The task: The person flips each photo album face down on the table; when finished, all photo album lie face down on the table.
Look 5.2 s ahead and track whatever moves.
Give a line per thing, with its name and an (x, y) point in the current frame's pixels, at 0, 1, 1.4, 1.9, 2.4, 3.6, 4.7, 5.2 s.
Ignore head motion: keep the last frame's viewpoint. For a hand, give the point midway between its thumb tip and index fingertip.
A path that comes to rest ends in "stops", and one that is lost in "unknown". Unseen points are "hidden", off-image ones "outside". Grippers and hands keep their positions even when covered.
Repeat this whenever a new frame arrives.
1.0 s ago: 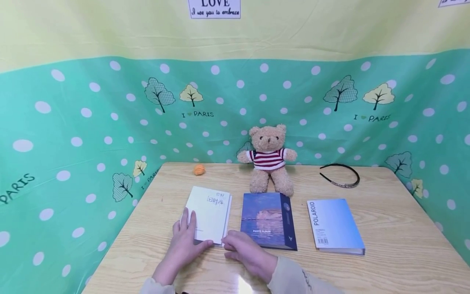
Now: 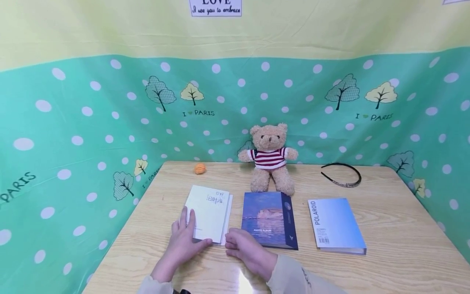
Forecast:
left hand: (197, 228) (196, 227) (195, 227) (195, 226) (194, 225) (195, 225) (209, 228) (211, 226)
right hand: (224, 242) (222, 237) (217, 238) (221, 234) (224, 232) (220, 233) (224, 231) (226, 230)

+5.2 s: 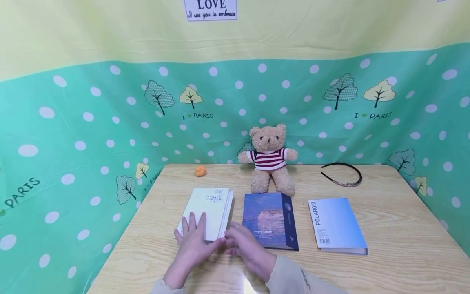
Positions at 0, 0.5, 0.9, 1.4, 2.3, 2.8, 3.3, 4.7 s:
right hand: (226, 231) (220, 228) (221, 227) (221, 227) (221, 224) (220, 224) (219, 221) (213, 238)

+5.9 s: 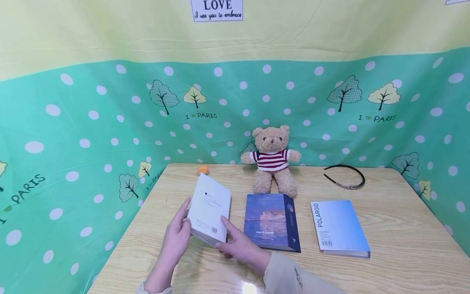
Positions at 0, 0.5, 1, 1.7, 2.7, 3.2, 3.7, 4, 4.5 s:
left hand: (185, 209) (183, 214) (186, 216) (193, 225) (194, 230) (191, 231) (190, 228) (197, 224) unknown

